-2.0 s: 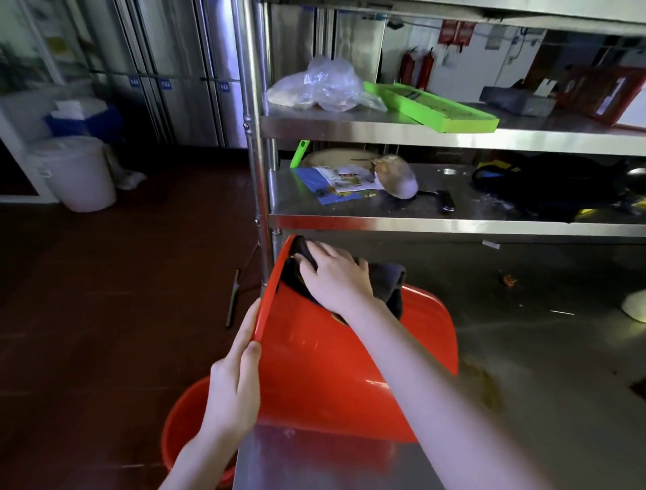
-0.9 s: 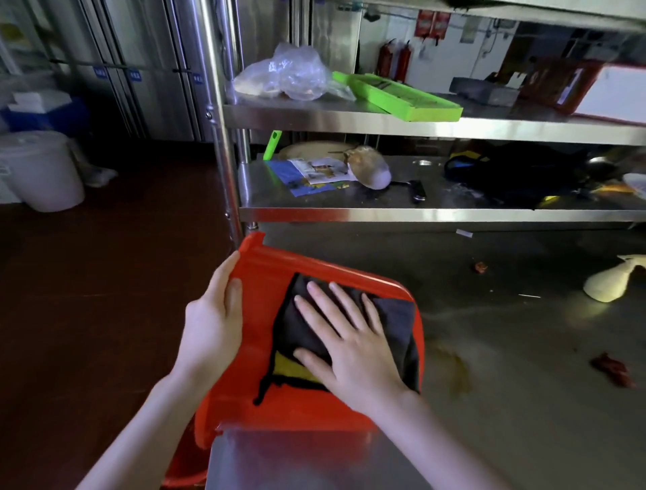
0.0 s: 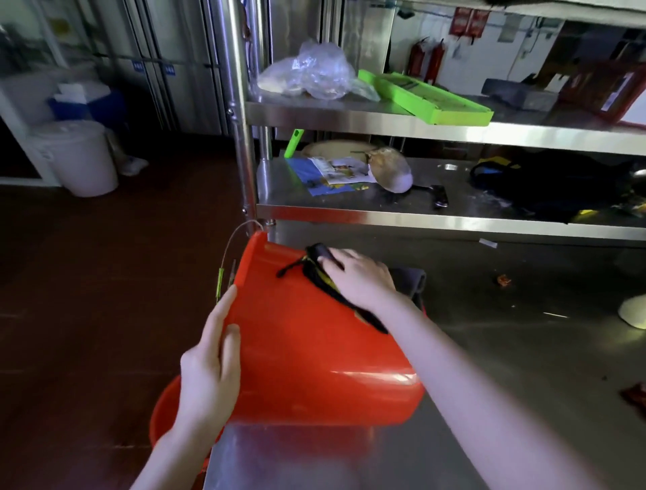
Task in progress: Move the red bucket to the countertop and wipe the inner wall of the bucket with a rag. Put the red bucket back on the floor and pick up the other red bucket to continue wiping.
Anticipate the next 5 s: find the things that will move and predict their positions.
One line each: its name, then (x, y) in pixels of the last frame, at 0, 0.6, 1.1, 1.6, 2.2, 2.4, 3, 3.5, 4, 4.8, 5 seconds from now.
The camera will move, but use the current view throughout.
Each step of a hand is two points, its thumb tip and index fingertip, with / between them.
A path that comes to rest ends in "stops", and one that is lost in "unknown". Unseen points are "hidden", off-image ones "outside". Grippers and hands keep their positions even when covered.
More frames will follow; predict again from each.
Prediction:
red plastic bucket: (313, 338) (315, 350) (310, 327) (314, 334) (308, 322) (303, 313) (236, 287) (255, 327) (184, 356) outside (15, 465)
dark gray and yellow rag: (358, 283) (330, 354) (352, 271) (325, 290) (381, 310) (376, 333) (373, 423) stops
left hand: (231, 328)/(238, 289) (263, 247)/(240, 217) (254, 307)/(229, 259) (250, 327)/(228, 276) (247, 306)/(229, 261) (250, 286)/(236, 240) (253, 302)/(264, 256) (289, 413)/(289, 363) outside outside outside
right hand: (322, 257)/(327, 247) (281, 376)/(276, 325) (320, 244)/(328, 243) (278, 283)/(280, 250) (340, 324)/(349, 278) (342, 361)/(333, 321) (356, 366)/(351, 335) (342, 312)/(381, 283) (277, 365)/(287, 340) (18, 482)/(64, 433) (38, 457)/(79, 415)

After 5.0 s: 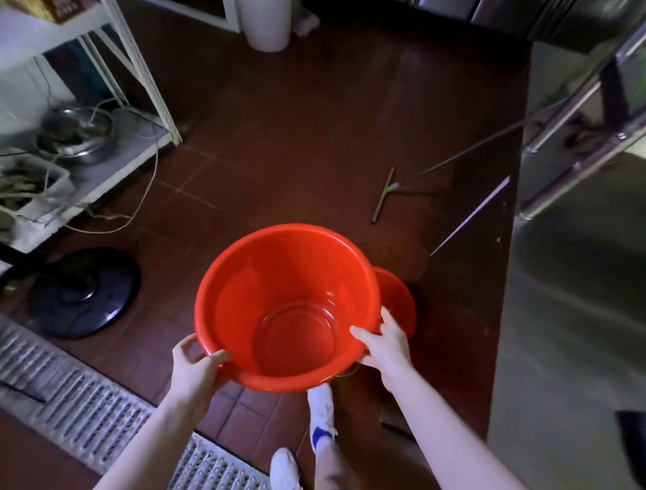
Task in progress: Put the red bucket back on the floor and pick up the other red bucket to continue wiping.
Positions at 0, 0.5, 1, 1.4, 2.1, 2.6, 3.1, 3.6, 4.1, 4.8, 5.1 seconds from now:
red plastic bucket: (289, 307) (276, 263) (297, 251) (301, 258) stops
red plastic bucket: (395, 301) (395, 301) (395, 301) (395, 301) (355, 313) (324, 319) (461, 239) outside outside outside outside
dark gray and yellow rag: (634, 445) (634, 445) (634, 445) (634, 445) (634, 445) (634, 445) (634, 445) (634, 445) (634, 445) outside outside
left hand: (227, 358)/(201, 337) (248, 297)/(241, 291) (271, 272)/(261, 268) (293, 298)/(288, 298) (311, 332)/(308, 320) (254, 326)/(251, 307) (312, 192)/(317, 152) (626, 243)/(596, 209) outside outside outside
right hand: (350, 328)/(369, 302) (320, 271)/(326, 264) (331, 260)/(339, 256) (366, 286)/(372, 272) (400, 327)/(399, 313) (409, 332)/(410, 305) outside outside outside outside outside

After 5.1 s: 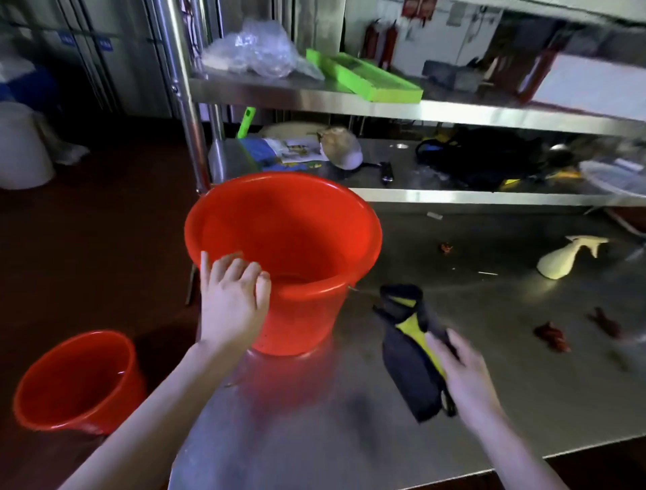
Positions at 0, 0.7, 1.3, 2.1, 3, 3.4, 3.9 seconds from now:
red plastic bucket: (285, 258) (321, 262) (318, 265) (327, 266) (334, 266) (338, 261) (339, 257)
dark gray and yellow rag: (414, 354) (366, 296) (363, 307) (368, 306) (406, 279) (371, 309) (388, 295)
left hand: (257, 273)/(257, 286) (282, 270)/(268, 291) (297, 290)/(292, 323) (328, 309)/(303, 307) (294, 306)/(279, 290) (345, 314)/(323, 307) (342, 309)/(314, 302)
right hand: (426, 337)/(419, 329) (362, 269)/(363, 283) (365, 281)/(365, 298) (381, 275)/(380, 291) (408, 252)/(398, 269) (369, 285)/(369, 303) (390, 267)/(388, 287)

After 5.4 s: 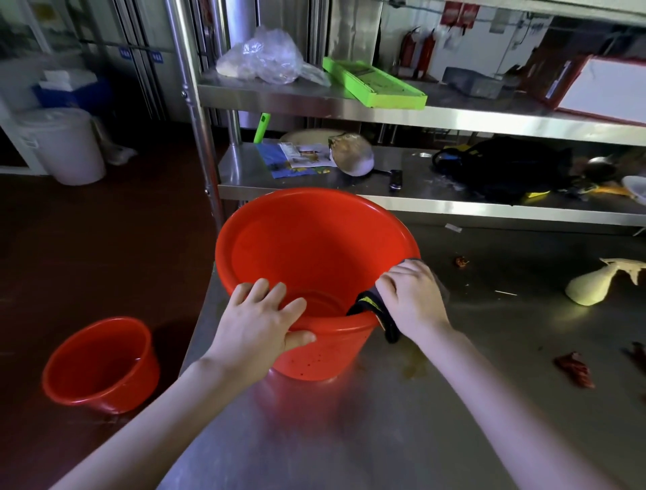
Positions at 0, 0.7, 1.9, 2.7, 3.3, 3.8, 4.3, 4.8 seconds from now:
red plastic bucket: (317, 276) (322, 275) (323, 278) (323, 280) (304, 293) (303, 300) (306, 291) (283, 287)
dark gray and yellow rag: (389, 306) (393, 298) (400, 296) (359, 338) (324, 404) (328, 374) (309, 343) (266, 360)
left hand: (308, 336)/(284, 318) (286, 313)/(265, 305) (276, 316)/(268, 304) (301, 339)/(281, 324) (196, 345)/(187, 291) (228, 359)/(216, 328) (239, 365)/(220, 344) (231, 358)/(215, 343)
right hand: (390, 274)/(393, 301) (399, 278)/(391, 294) (409, 270)/(403, 290) (350, 308)/(351, 327) (284, 392)/(304, 404) (308, 404)/(314, 373) (289, 338)/(299, 312) (249, 362)/(252, 335)

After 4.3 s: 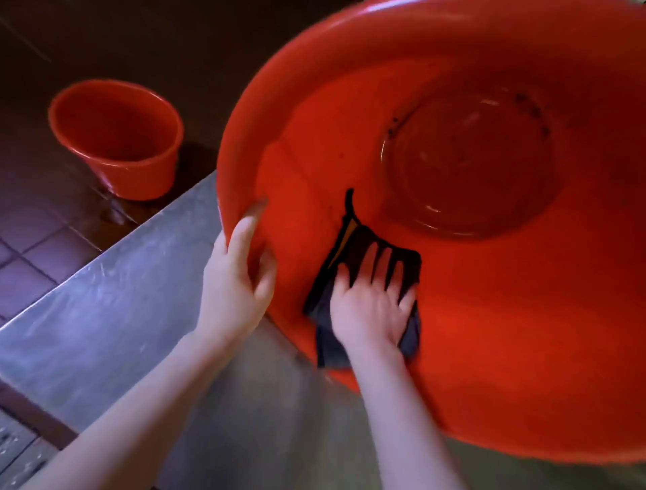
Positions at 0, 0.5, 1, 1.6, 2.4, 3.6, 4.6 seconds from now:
red plastic bucket: (444, 227) (419, 193) (409, 186) (411, 180) (442, 159) (431, 154) (467, 242)
dark gray and yellow rag: (363, 293) (302, 274) (339, 245) (365, 217) (335, 247) (379, 222) (404, 245)
left hand: (263, 253)/(259, 204) (262, 237)/(252, 196) (264, 238)/(254, 195) (259, 197)/(249, 134) (274, 236)/(264, 193) (275, 143)/(271, 90) (310, 275)/(320, 250)
right hand: (344, 267)/(378, 244) (279, 260)/(304, 225) (326, 219)/(351, 198) (351, 196)/(369, 177) (305, 228)/(321, 193) (359, 200)/(373, 182) (390, 226)/(408, 209)

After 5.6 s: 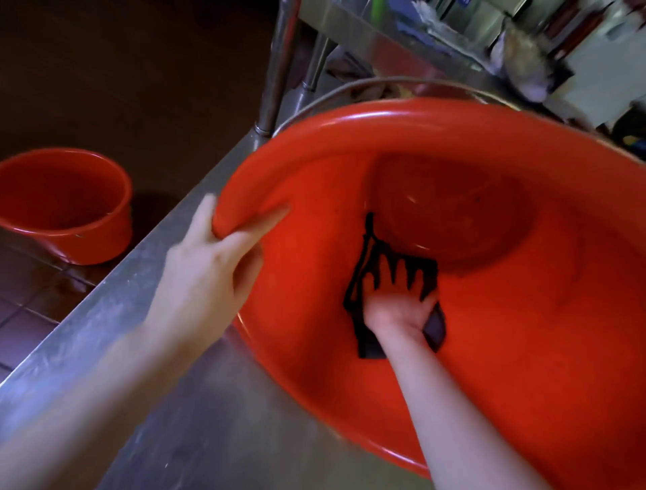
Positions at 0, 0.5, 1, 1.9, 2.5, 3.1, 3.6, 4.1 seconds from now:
red plastic bucket: (439, 278) (444, 258) (436, 245) (443, 261) (434, 231) (417, 211) (441, 244) (396, 191)
dark gray and yellow rag: (394, 295) (341, 318) (367, 294) (418, 290) (375, 287) (353, 263) (392, 273) (314, 288)
left hand: (253, 248)/(279, 202) (292, 318)/(295, 282) (304, 323)/(298, 284) (264, 278)/(279, 232) (287, 299)/(291, 262) (293, 293)/(279, 256) (262, 253)/(285, 218) (281, 288)/(266, 254)
right hand: (370, 276)/(385, 256) (310, 304)/(321, 265) (345, 269)/(354, 243) (392, 271)/(406, 250) (354, 260)/(369, 239) (333, 239)/(344, 218) (366, 252)/(379, 233) (277, 274)/(291, 236)

